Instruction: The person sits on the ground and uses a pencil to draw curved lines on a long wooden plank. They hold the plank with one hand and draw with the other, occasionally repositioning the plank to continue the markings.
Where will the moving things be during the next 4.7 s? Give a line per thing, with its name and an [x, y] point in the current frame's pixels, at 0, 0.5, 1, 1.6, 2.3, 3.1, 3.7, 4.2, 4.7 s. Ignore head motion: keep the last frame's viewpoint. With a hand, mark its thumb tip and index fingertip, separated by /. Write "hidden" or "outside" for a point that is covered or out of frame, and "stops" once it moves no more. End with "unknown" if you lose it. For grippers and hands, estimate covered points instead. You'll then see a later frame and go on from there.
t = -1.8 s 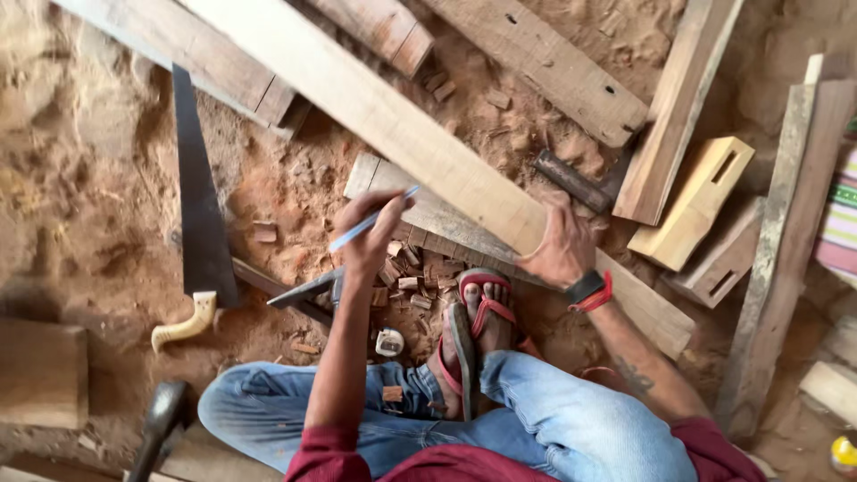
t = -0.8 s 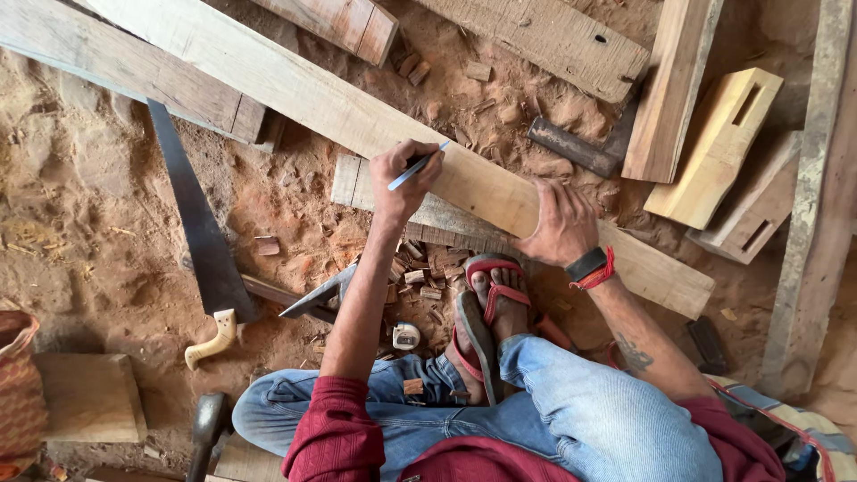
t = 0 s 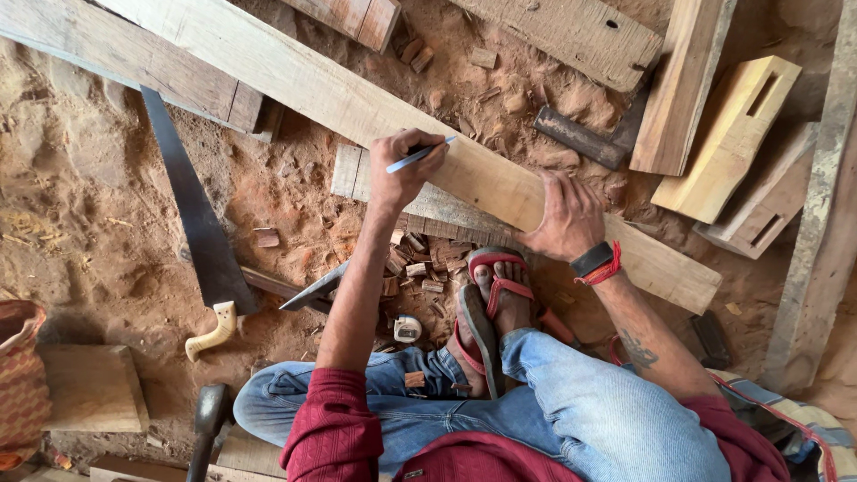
long pale wooden plank: [359, 108] [363, 105] [374, 118] [375, 116] [375, 115] [374, 117] [369, 80] [366, 88] [363, 87]
light blue pencil: [419, 155] [416, 155] [425, 183] [425, 178] [418, 172] [416, 223] [381, 175] [413, 173] [412, 171]
left hand: [443, 146]/[438, 139] [443, 154]/[438, 148] [444, 162]/[438, 164] [444, 159]/[438, 161] [445, 165]/[442, 162] [426, 198]/[422, 195] [390, 148]/[386, 145] [408, 144]/[402, 148] [409, 141]/[403, 145]
right hand: [515, 230]/[541, 169] [519, 232]/[544, 168] [523, 231]/[545, 170] [518, 231]/[547, 170] [518, 233]/[551, 172] [510, 229]/[544, 167] [461, 198]/[493, 142] [470, 206]/[489, 146] [467, 206]/[485, 146]

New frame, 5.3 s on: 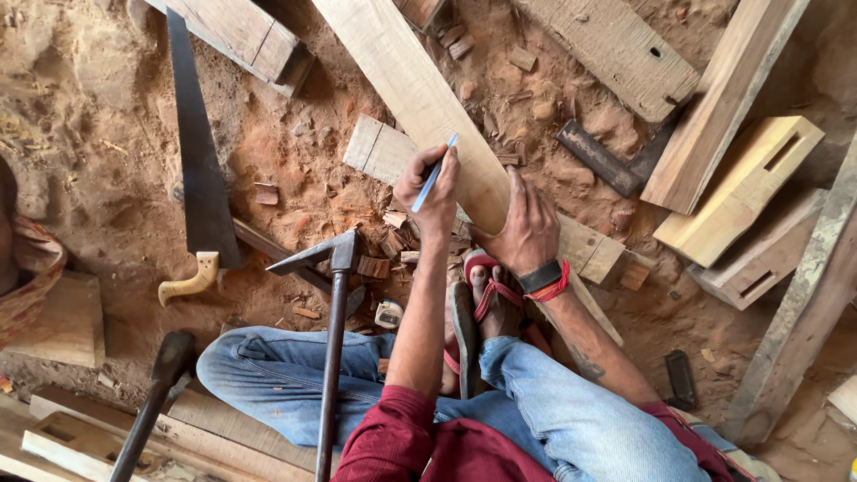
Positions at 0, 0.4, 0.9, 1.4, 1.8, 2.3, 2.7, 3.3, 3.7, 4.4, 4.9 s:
long pale wooden plank: [415, 91] [415, 91] [417, 96] [417, 98] [417, 98] [418, 97] [419, 97] [408, 101] [436, 122] stops
light blue pencil: [434, 174] [441, 189] [449, 183] [452, 179] [452, 181] [455, 179] [457, 179] [433, 176] [470, 197] [453, 197] [450, 229]
left hand: [449, 151]/[444, 148] [453, 160]/[446, 158] [454, 156]/[445, 156] [462, 154]/[455, 150] [467, 153]/[463, 156] [474, 158]/[467, 155] [473, 157]/[467, 156] [459, 165]/[453, 160] [493, 192]/[490, 182] [478, 179]/[474, 174] [470, 211]/[465, 215]
right hand: [469, 227]/[516, 165] [476, 217]/[517, 167] [484, 210]/[515, 168] [482, 213]/[513, 167] [468, 220]/[513, 165] [472, 226]/[513, 167] [472, 225]/[513, 166] [481, 254]/[523, 201] [515, 265]/[553, 211] [511, 265]/[551, 208] [478, 134]/[494, 146]

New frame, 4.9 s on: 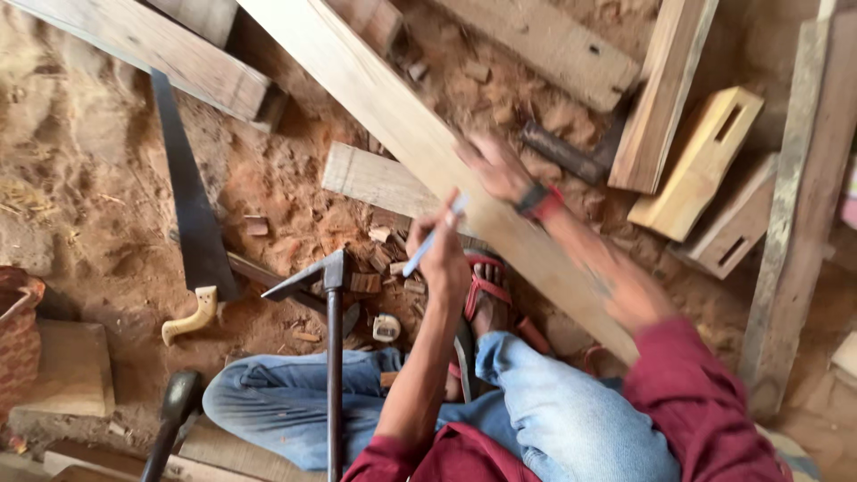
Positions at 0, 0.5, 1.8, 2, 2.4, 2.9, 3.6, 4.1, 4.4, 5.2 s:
long pale wooden plank: [415, 137] [586, 133] [512, 139] [498, 147] stops
light blue pencil: [434, 236] [548, 321] [470, 212] [462, 215] [465, 213] [467, 214] [461, 172] [460, 169] [462, 171] [467, 168]
left hand: [451, 215]/[446, 220] [576, 329]/[574, 327] [487, 203]/[483, 195] [485, 200]/[480, 193] [486, 200]/[481, 195] [487, 197]/[482, 195] [485, 182]/[481, 177] stops
right hand: [450, 143]/[468, 153] [654, 254]/[645, 276] [566, 99]/[577, 92] [562, 107]/[563, 97] [560, 107]/[558, 100] [559, 106]/[563, 98] [560, 111]/[555, 105] [557, 115]/[557, 111] stops

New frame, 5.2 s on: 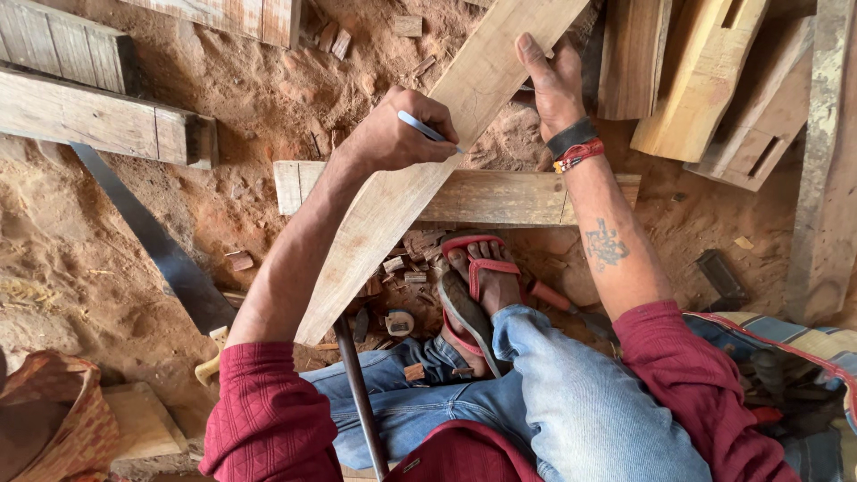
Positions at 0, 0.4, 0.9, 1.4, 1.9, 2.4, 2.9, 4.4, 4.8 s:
light blue pencil: [428, 131] [425, 123] [393, 170] [421, 189] [416, 193] [404, 189] [406, 186] [401, 198] [403, 201]
left hand: [451, 144]/[446, 140] [439, 138]/[439, 137] [422, 148]/[418, 149] [439, 166]/[431, 164] [431, 164]/[422, 166] [417, 160]/[414, 166] [418, 160]/[413, 161] [417, 174]/[409, 172] [420, 176]/[414, 174]
right hand: [519, 45]/[518, 36] [523, 46]/[527, 27] [522, 44]/[523, 26] [519, 40]/[521, 24] [520, 42]/[524, 26] [518, 41]/[521, 29] [519, 39]/[531, 20] stops

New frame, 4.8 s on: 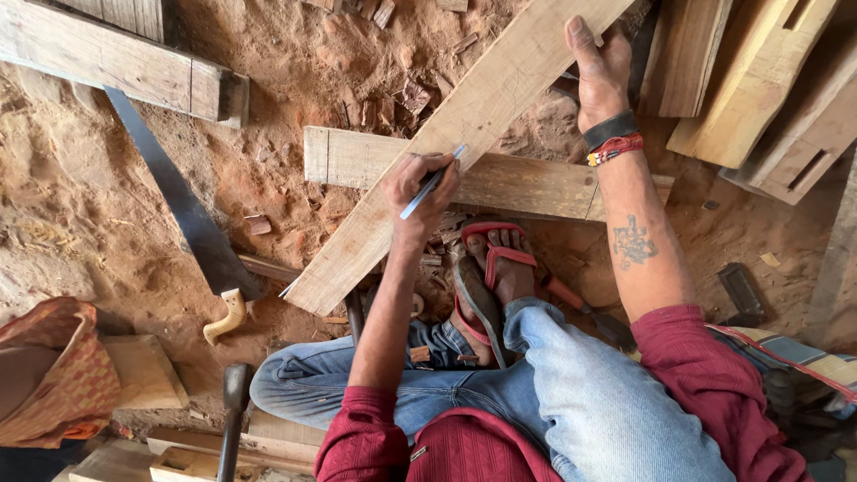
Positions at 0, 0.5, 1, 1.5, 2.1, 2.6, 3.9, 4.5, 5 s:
light blue pencil: [431, 183] [420, 189] [434, 200] [435, 199] [439, 203] [436, 195] [429, 167] [424, 175] [431, 170]
left hand: [451, 159]/[445, 158] [444, 168]/[440, 168] [453, 178]/[446, 175] [453, 174]/[445, 174] [460, 182]/[455, 178] [454, 172]/[446, 169] [450, 146]/[445, 143] [446, 156]/[443, 153] [454, 152]/[448, 149]

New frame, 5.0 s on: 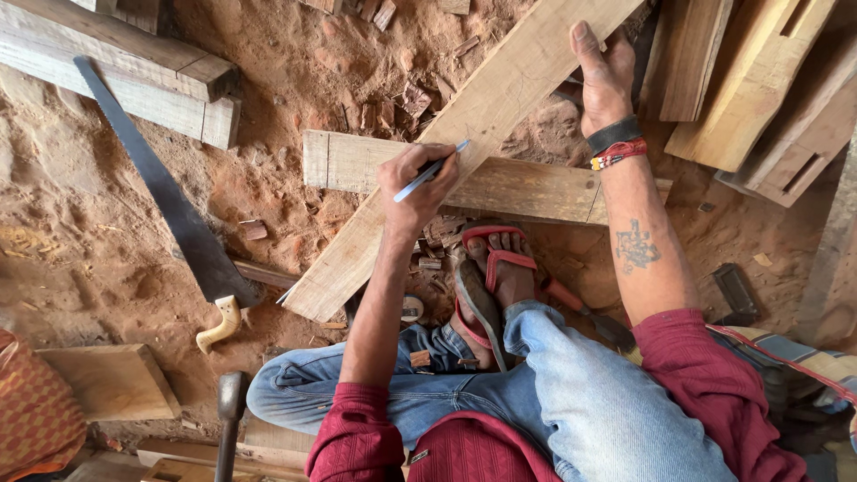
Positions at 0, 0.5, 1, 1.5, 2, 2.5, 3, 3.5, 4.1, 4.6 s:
light blue pencil: [430, 171] [433, 166] [428, 168] [418, 170] [429, 196] [429, 197] [424, 197] [424, 195] [419, 192] [421, 218]
left hand: [453, 152]/[447, 150] [450, 145]/[445, 141] [451, 150]/[444, 146] [438, 151]/[434, 153] [446, 170]/[437, 171] [450, 175]/[443, 173] [447, 181]/[442, 177] [449, 178]/[443, 175] [437, 166]/[430, 167] [440, 199]/[434, 191]
right hand: [574, 36]/[584, 16] [577, 36]/[584, 13] [571, 36]/[581, 14] [572, 35]/[578, 13] [568, 37]/[576, 14] [566, 33]/[566, 18] [565, 36]/[565, 21] [567, 34]/[575, 13] [564, 35]/[572, 12] [565, 25]/[568, 5]

